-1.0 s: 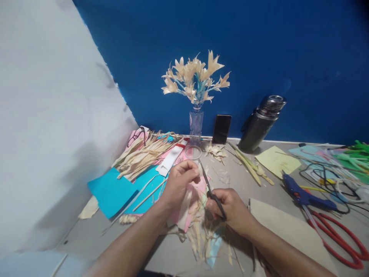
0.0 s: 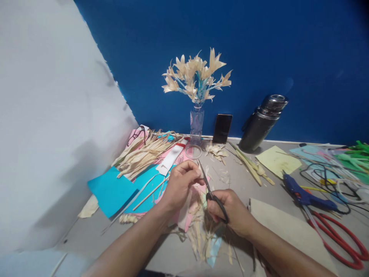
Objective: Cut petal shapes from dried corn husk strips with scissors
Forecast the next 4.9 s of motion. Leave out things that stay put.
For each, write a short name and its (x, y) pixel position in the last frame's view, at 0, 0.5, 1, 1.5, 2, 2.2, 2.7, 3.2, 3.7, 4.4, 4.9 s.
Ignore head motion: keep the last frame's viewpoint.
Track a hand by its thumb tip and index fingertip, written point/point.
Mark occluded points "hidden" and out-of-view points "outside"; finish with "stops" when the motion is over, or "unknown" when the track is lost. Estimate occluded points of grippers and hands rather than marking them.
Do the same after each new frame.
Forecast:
black-handled scissors: (210, 192) (210, 191) (210, 192) (231, 177) (231, 177) (232, 175) (230, 178) (232, 178) (242, 175) (220, 179) (211, 190)
small pale corn husk piece: (199, 171) (201, 171) (201, 172) (209, 174) (214, 181) (216, 187) (218, 192) (218, 194) (217, 182) (203, 170) (200, 172)
left hand: (201, 173)/(198, 176) (202, 171)/(199, 175) (204, 173)/(198, 177) (211, 179)/(204, 184) (217, 186)/(211, 189) (219, 191)/(213, 192) (218, 199)/(213, 198) (216, 202)/(214, 200) (222, 189)/(217, 186) (208, 175)/(205, 177) (203, 177)/(200, 179)
right hand: (204, 205)/(216, 217) (203, 206)/(216, 217) (202, 206)/(217, 218) (214, 190)/(216, 184) (216, 189)/(219, 184) (219, 190)/(219, 182) (217, 196)/(219, 187) (219, 196)/(221, 187) (224, 181)/(227, 179) (212, 189)/(215, 193) (210, 202)/(216, 215)

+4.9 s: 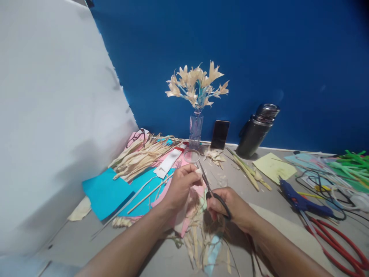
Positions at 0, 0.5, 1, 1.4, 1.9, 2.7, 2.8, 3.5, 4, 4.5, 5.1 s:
black-handled scissors: (210, 191) (213, 186) (210, 192) (219, 184) (234, 179) (214, 190) (213, 190) (215, 190) (222, 183) (220, 178) (226, 179)
small pale corn husk piece: (199, 172) (199, 173) (198, 171) (201, 174) (214, 195) (199, 173) (199, 173) (200, 176) (211, 184) (206, 176) (209, 179)
left hand: (201, 177)/(198, 179) (202, 177)/(200, 178) (202, 175)/(197, 177) (202, 177)/(199, 177) (216, 195)/(211, 195) (200, 176)/(196, 176) (200, 175)/(195, 177) (201, 177)/(197, 177) (214, 188)/(210, 186) (208, 177)/(203, 177) (210, 176)/(206, 179)
right hand: (208, 202)/(214, 217) (211, 196)/(216, 213) (205, 204)/(215, 219) (214, 193)/(218, 209) (214, 195)/(217, 188) (207, 208)/(215, 214) (206, 210)/(216, 215) (211, 206)/(217, 216) (206, 203)/(213, 203) (210, 190)/(210, 188) (223, 182)/(222, 186)

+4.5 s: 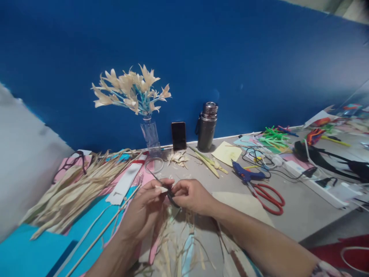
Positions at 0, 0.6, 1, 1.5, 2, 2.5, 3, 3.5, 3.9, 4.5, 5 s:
black-handled scissors: (167, 190) (182, 185) (174, 187) (174, 187) (174, 187) (174, 187) (174, 187) (184, 185) (184, 183) (179, 173) (156, 203)
small pale corn husk piece: (162, 189) (167, 190) (174, 193) (177, 194) (176, 197) (174, 190) (176, 196) (168, 184) (168, 184) (157, 180) (154, 180)
left hand: (164, 189)/(160, 190) (167, 187)/(164, 191) (167, 186)/(172, 191) (172, 198)/(175, 199) (168, 195)/(174, 198) (172, 191)/(170, 193) (178, 197)/(175, 200) (169, 188)/(166, 190) (168, 189)/(164, 191) (159, 183)/(155, 186) (157, 184)/(152, 185)
right hand: (172, 200)/(172, 197) (186, 185)/(187, 188) (177, 194)/(179, 196) (179, 196)/(184, 198) (178, 198)/(183, 200) (178, 189)/(178, 189) (176, 195)/(178, 192) (196, 178)/(195, 180) (194, 180)/(193, 181) (185, 186)/(179, 177) (162, 212)/(173, 216)

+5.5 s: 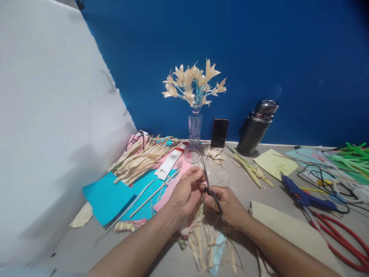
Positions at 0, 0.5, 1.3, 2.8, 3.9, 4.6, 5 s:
black-handled scissors: (208, 187) (208, 187) (207, 187) (239, 172) (250, 155) (220, 174) (218, 180)
small pale corn husk piece: (201, 167) (201, 168) (200, 167) (218, 187) hidden hidden hidden
left hand: (205, 172)/(198, 174) (204, 172)/(199, 174) (204, 172)/(198, 174) (220, 192)/(215, 192) (212, 154)/(209, 159) (235, 176)/(239, 175) (223, 186)/(218, 169)
right hand: (207, 198)/(210, 205) (207, 198)/(209, 209) (209, 201)/(211, 210) (222, 184)/(223, 181) (236, 163)/(237, 164) (225, 191)/(222, 192) (223, 188)/(217, 187)

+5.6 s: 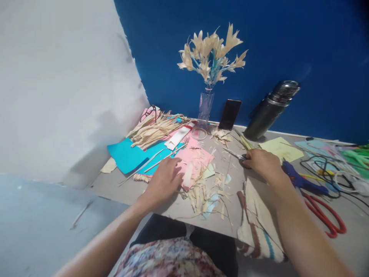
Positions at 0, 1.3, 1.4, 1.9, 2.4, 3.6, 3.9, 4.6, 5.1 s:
black-handled scissors: (240, 158) (247, 152) stops
small pale corn husk piece: hidden (210, 155) (214, 156) (216, 163) (216, 160) (217, 159) (217, 162) (217, 161) (214, 155)
left hand: (181, 172)/(182, 162) (208, 155)/(204, 155) (212, 157)/(208, 158) (218, 165)/(215, 166) (215, 160)/(211, 163) (215, 159)/(211, 162) (217, 165)/(214, 166) (219, 163)/(216, 165) (216, 159)/(210, 160)
right hand: (248, 162)/(249, 164) (216, 160)/(213, 160) (215, 159)/(215, 164) (216, 164)/(219, 170) (219, 162)/(217, 165) (219, 160)/(220, 166) (219, 161)/(221, 166) (219, 160)/(220, 164) (221, 159)/(220, 160)

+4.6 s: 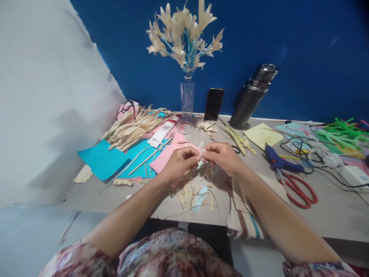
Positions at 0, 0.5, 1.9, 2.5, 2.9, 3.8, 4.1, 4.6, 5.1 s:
black-handled scissors: (232, 148) (232, 148) (211, 137) (190, 155) (189, 159) (191, 143) (191, 138) (222, 132) (222, 135)
small pale corn husk piece: (201, 156) (197, 150) (191, 149) (181, 144) (180, 149) (186, 138) (186, 136) (201, 144) (205, 156)
left hand: (203, 158)/(200, 160) (199, 154)/(194, 156) (189, 150)/(187, 150) (176, 144)/(180, 126) (176, 149)/(182, 132) (183, 141)/(179, 138) (183, 139)/(179, 137) (200, 146)/(194, 145) (204, 156)/(200, 159)
right hand: (202, 155)/(204, 159) (206, 153)/(205, 154) (215, 145)/(209, 151) (198, 174)/(198, 175) (198, 176)/(198, 180) (194, 158)/(192, 160) (200, 148)/(191, 158) (204, 145)/(205, 143) (204, 148)/(207, 147)

